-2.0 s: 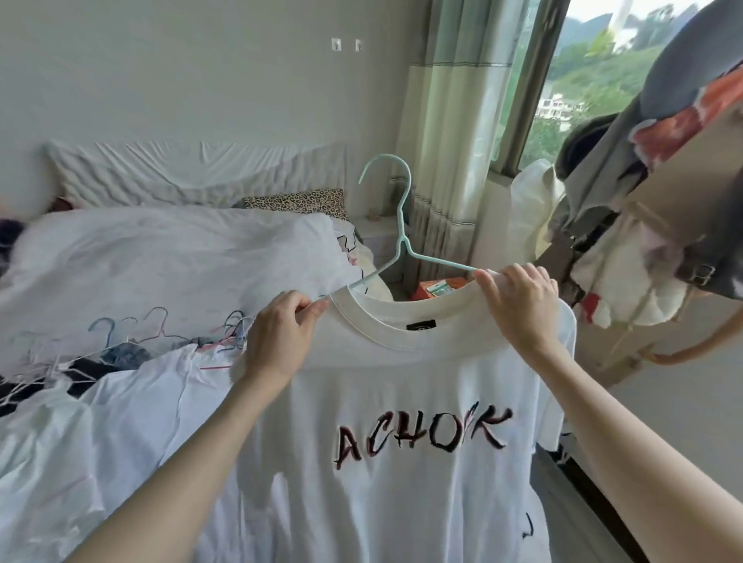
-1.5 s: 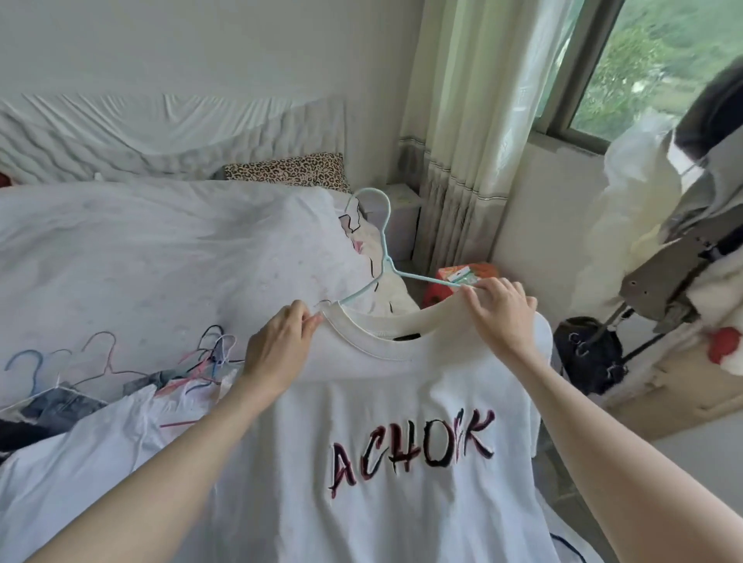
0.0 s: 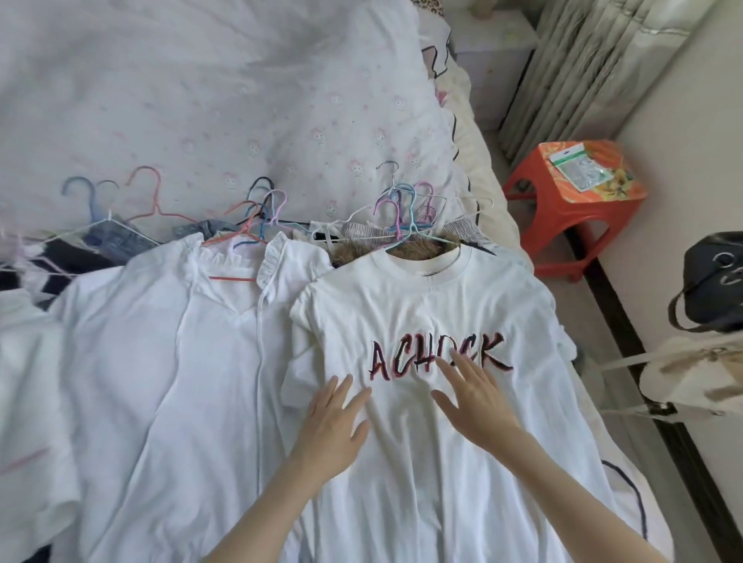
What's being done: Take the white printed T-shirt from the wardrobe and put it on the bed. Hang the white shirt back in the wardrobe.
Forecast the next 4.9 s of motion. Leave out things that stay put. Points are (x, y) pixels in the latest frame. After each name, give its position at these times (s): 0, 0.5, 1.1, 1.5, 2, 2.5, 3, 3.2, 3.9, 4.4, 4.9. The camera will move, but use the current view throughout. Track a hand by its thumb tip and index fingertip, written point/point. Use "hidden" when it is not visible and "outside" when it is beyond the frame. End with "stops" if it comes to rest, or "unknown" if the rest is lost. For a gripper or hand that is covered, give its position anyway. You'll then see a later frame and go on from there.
white ruffle-collar shirt on red hanger: (186, 395) (186, 395) (186, 395) (271, 397) (244, 385) (199, 394) (112, 444) (49, 546) outside hidden hidden
left hand: (370, 420)/(370, 387) (172, 404)/(195, 369) (145, 268)/(158, 252) (169, 258)/(159, 253) (87, 224)/(86, 240) outside outside unknown
right hand: (431, 385)/(438, 358) (275, 360)/(297, 336) (271, 271)/(285, 247) (286, 250)/(297, 240) (265, 236)/(273, 243) (190, 250)/(207, 276) unknown

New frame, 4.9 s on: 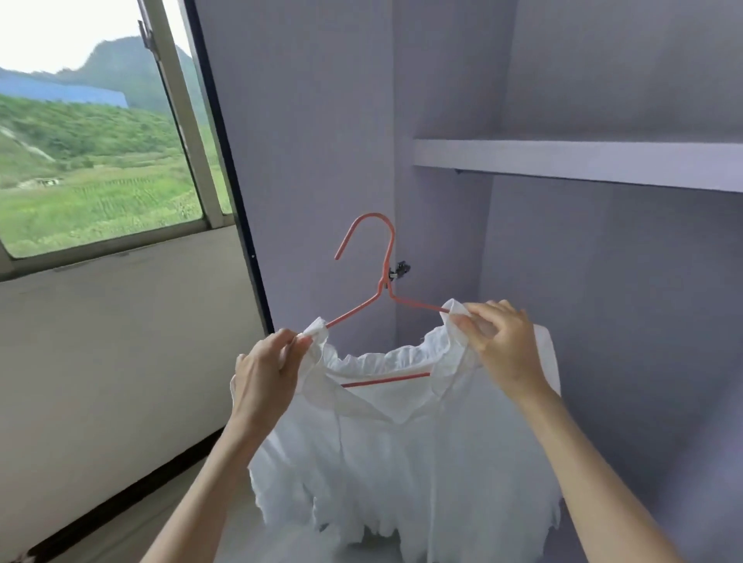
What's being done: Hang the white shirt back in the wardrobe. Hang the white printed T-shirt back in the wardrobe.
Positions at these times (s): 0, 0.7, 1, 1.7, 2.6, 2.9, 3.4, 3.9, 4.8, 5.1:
white ruffle-collar shirt on red hanger: (401, 464) (447, 371) (453, 351) (484, 298) (450, 286) (442, 286) (449, 287) stops
left hand: (302, 335)/(295, 361) (402, 249)/(401, 260) (417, 244)/(418, 245) (446, 154)/(451, 139) (446, 160)/(449, 138) (446, 161)/(448, 137) (431, 180)/(433, 158) (398, 308)/(397, 292) outside outside
right hand: (457, 308)/(450, 311) (526, 261)/(532, 274) (524, 252)/(529, 265) (497, 217)/(491, 223) (439, 212)/(435, 219) (425, 218)/(434, 215) (438, 230)/(447, 214) (426, 300)/(424, 277) outside outside

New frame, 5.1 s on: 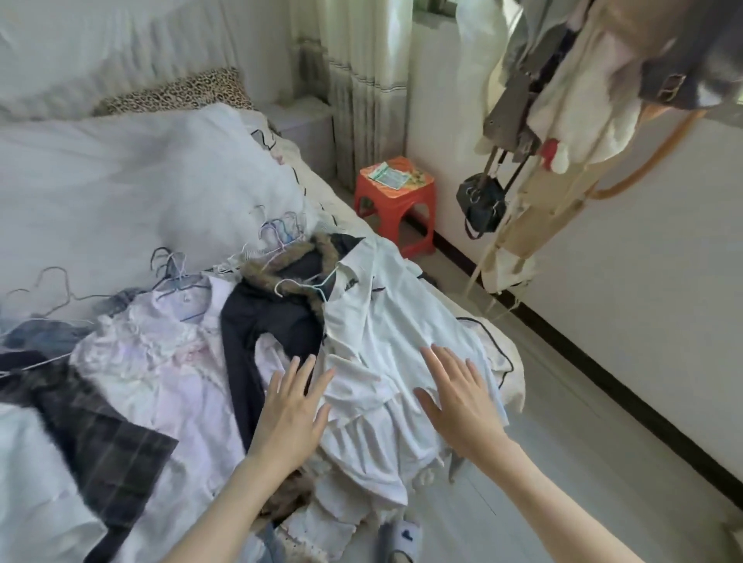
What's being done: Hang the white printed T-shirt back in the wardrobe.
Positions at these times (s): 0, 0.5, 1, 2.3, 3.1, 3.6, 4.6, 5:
white printed T-shirt on mint hanger: (389, 354) (389, 354) (400, 349) (406, 328) outside outside hidden hidden
left hand: (323, 404)/(326, 381) (320, 322)/(319, 318) (336, 312)/(324, 320) (435, 229)/(419, 240) outside unknown
right hand: (414, 389)/(422, 347) (376, 310)/(376, 287) (338, 277)/(325, 263) (499, 241)/(513, 254) unknown

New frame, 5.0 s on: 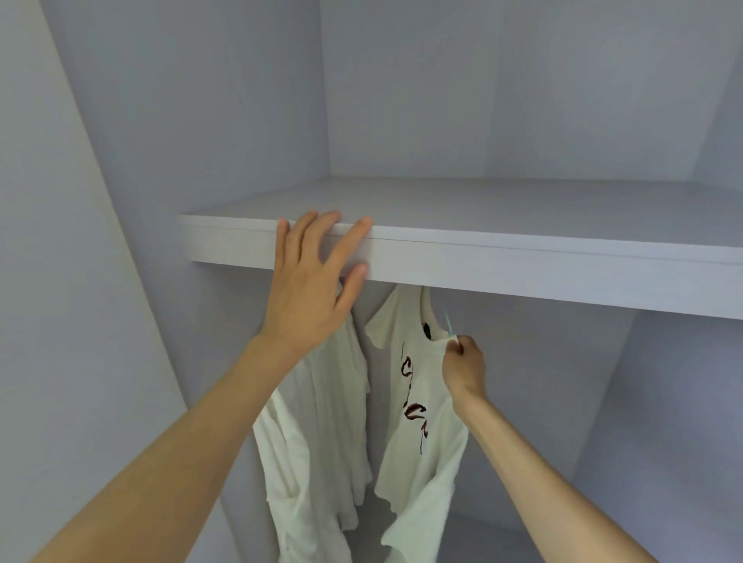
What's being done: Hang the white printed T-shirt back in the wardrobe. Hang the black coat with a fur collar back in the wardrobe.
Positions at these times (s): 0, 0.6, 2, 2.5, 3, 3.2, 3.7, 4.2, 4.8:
white printed T-shirt on mint hanger: (420, 430) (446, 454) hidden hidden hidden hidden hidden hidden hidden
right hand: (457, 347)/(447, 352) (467, 371)/(460, 372) unknown

